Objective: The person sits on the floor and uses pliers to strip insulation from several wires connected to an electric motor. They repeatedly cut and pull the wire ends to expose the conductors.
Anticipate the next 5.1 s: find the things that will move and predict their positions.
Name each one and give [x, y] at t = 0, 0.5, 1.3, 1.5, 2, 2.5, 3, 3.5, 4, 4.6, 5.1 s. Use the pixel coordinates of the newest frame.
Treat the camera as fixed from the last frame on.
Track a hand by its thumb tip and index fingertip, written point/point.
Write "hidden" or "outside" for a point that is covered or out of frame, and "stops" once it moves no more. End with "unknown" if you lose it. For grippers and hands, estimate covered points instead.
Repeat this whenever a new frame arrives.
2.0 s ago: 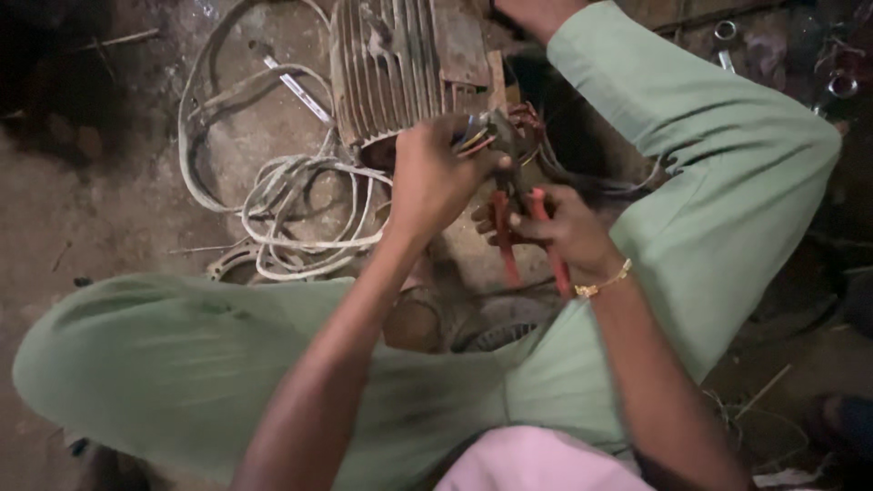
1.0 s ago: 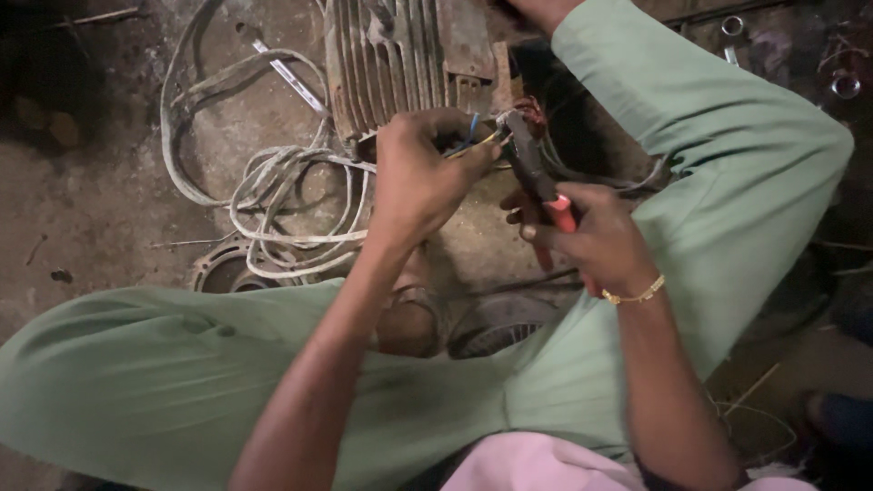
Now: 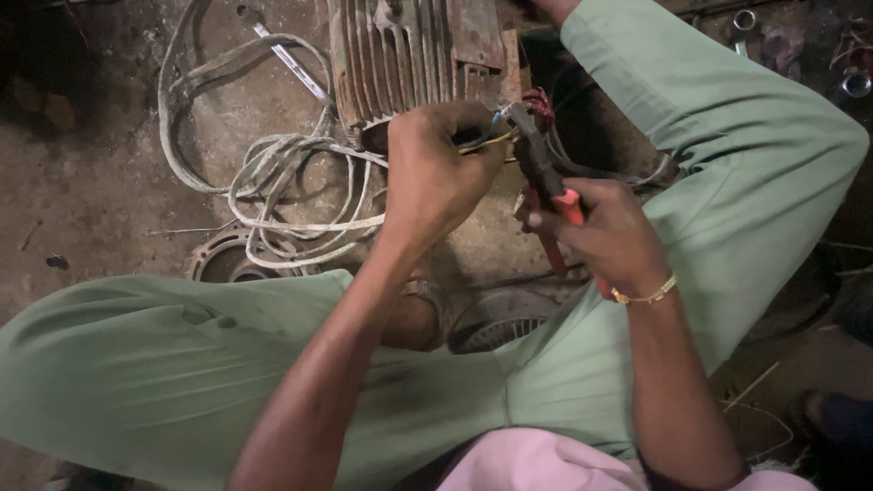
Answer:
red-handled pliers: [552, 190] [557, 190] [556, 211] [565, 208] [564, 227] [556, 210] [511, 150] [567, 167] [547, 203] hidden hidden
white cable with colored wire ends: [293, 181] [290, 181] [297, 176] [298, 177] [301, 177] [303, 178] [291, 178] [288, 179] [289, 177] [309, 150] [310, 142]
left hand: [495, 141]/[498, 128] [495, 129]/[485, 124] [561, 203]/[530, 199] [582, 199]/[546, 187] [567, 221]/[539, 207] [557, 205]/[526, 207] [506, 133]/[484, 148] [528, 151]/[508, 132] [546, 167]/[534, 141] [559, 143]/[543, 82] [574, 109]/[553, 73]
right hand: [532, 220]/[528, 205] [558, 227]/[542, 214] [604, 204]/[605, 177] [603, 194]/[617, 157] [617, 176]/[613, 183] [606, 181]/[599, 171] [490, 209]/[515, 167] [552, 246]/[540, 197] [559, 288]/[533, 242] [490, 184]/[492, 167] unknown

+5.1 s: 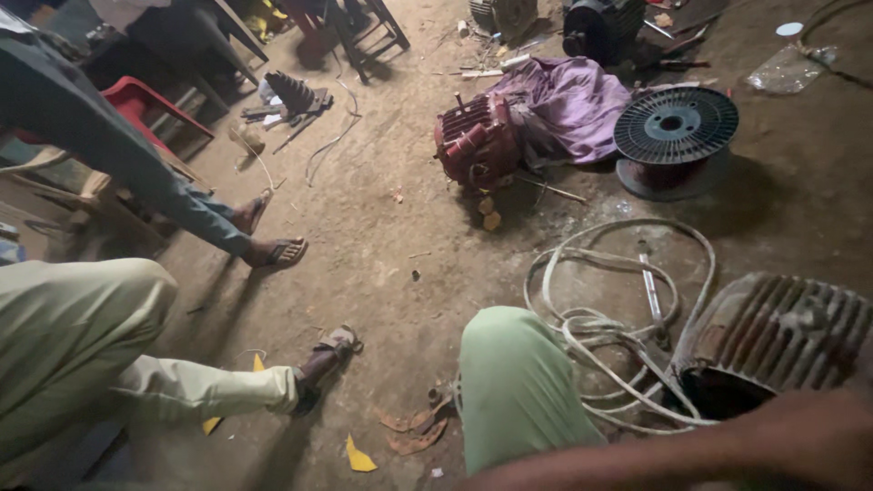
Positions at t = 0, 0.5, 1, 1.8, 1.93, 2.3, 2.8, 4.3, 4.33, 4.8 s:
white cable with colored wire ends: [628, 334] [616, 338] [590, 337] [590, 333] [593, 335] [593, 337] [597, 337] [603, 343] stops
left hand: outside outside [779, 455]/[808, 422] [759, 434]/[745, 436] [760, 434]/[753, 446] [778, 453]/[771, 465] [785, 460]/[782, 441] [793, 483]/[786, 470] [791, 482]/[785, 472] [780, 472]/[767, 460]

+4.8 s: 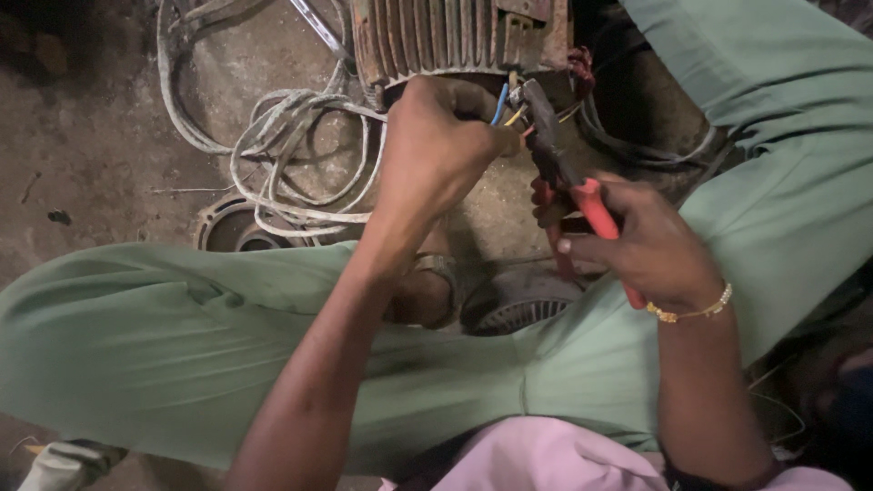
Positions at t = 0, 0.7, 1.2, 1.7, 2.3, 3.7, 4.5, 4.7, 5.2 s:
red-handled pliers: [566, 179] [567, 176] [574, 170] [575, 160] [576, 161] [590, 151] [580, 164] [588, 163] [587, 172]
left hand: [508, 140]/[497, 134] [516, 125]/[503, 108] [520, 130]/[517, 97] [539, 120]/[523, 93] [544, 125]/[529, 112] [552, 123]/[542, 116] [535, 137]/[521, 125] [542, 141]/[535, 132] [529, 168]/[544, 127]
right hand: [564, 248]/[548, 199] [579, 246]/[550, 209] [575, 240]/[549, 204] [563, 231]/[547, 169] [550, 222]/[550, 170] [544, 195]/[558, 159] [555, 230]/[556, 193] [569, 225]/[560, 183] [581, 240]/[571, 199]

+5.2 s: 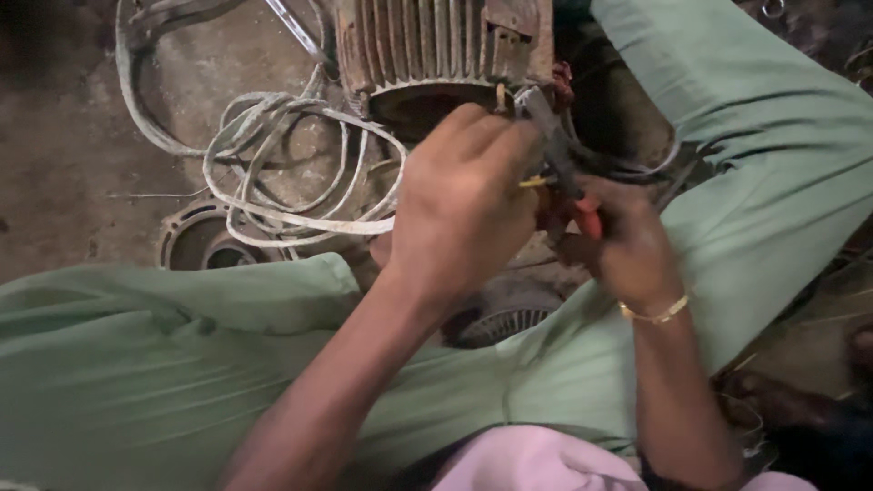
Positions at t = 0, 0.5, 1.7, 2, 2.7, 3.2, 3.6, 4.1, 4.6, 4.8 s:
red-handled pliers: [567, 183] [555, 181] [541, 177] [538, 170] [548, 161] [557, 152] [569, 176] [563, 188] stops
white cable with colored wire ends: [284, 146] [291, 143] [299, 143] [297, 147] [300, 156] [290, 160] [294, 151] stops
left hand: [516, 179]/[533, 139] [522, 195]/[533, 168] [520, 146]/[513, 145] [519, 129]/[513, 137] [536, 120]/[519, 112] [555, 116]/[534, 77] [555, 156]/[536, 115] [526, 157]/[515, 141] [523, 154]/[506, 135] [530, 156]/[514, 143]
right hand: [561, 249]/[552, 209] [547, 238]/[553, 211] [535, 212]/[526, 187] [529, 212]/[515, 197] [523, 225]/[521, 199] [543, 211]/[529, 170] [547, 235]/[538, 199] [542, 247]/[536, 189] [532, 242]/[536, 194] [526, 240]/[533, 192]

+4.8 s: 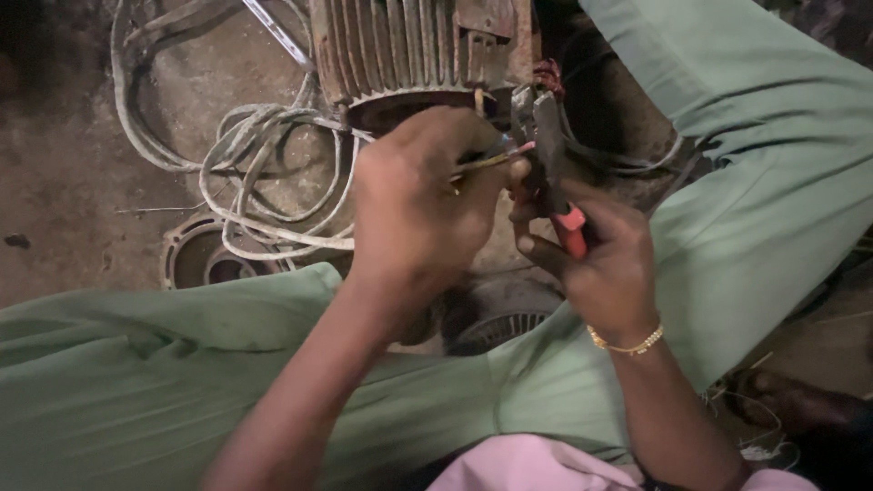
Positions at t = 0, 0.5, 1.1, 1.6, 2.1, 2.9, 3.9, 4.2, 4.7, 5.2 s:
left hand: [511, 160]/[493, 148] [509, 161]/[491, 146] [518, 152]/[494, 146] [508, 150]/[493, 165] [511, 138]/[501, 167] [509, 170]/[494, 155] [489, 161]/[478, 150] [495, 168]/[484, 150] [499, 173]/[502, 135] [499, 159]/[494, 145]
right hand: [518, 242]/[523, 194] [513, 244]/[525, 202] [533, 232]/[524, 202] [527, 232]/[526, 208] [540, 217]/[532, 195] [557, 246]/[539, 214] [541, 236]/[538, 195] [544, 239]/[556, 204] [549, 227]/[540, 191] [532, 241]/[524, 193]

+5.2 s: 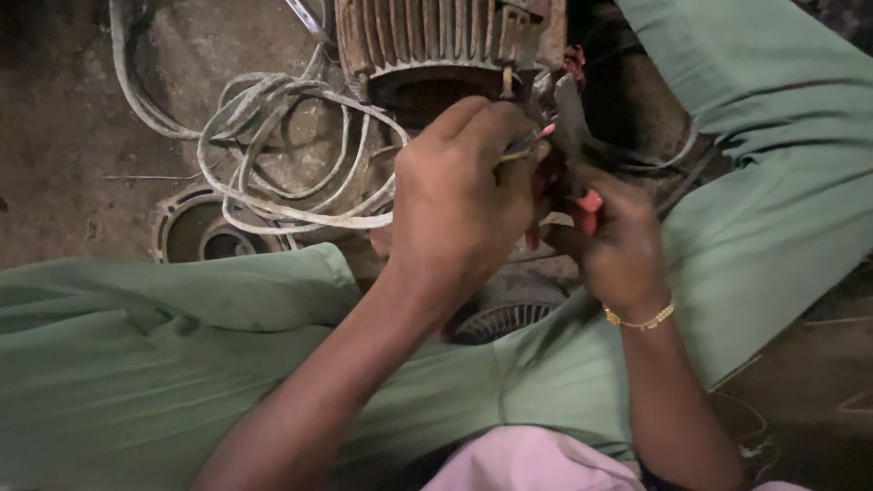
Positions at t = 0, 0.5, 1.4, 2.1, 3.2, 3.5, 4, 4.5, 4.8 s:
red-handled pliers: [572, 175] [570, 173] [569, 173] [566, 167] [572, 168] [580, 160] [564, 171] [665, 153] [606, 145]
left hand: [525, 147]/[521, 132] [525, 159]/[521, 139] [531, 146]/[522, 128] [540, 144]/[515, 140] [553, 154]/[532, 131] [567, 187]/[537, 126] [557, 174]/[529, 135] [537, 121]/[480, 128] [533, 148]/[500, 121]
right hand: [545, 235]/[541, 184] [555, 216]/[554, 174] [535, 224]/[549, 186] [549, 205]/[554, 167] [545, 199]/[554, 173] [551, 221]/[554, 186] [553, 226]/[550, 177] [589, 202]/[600, 159] [572, 202]/[570, 155]

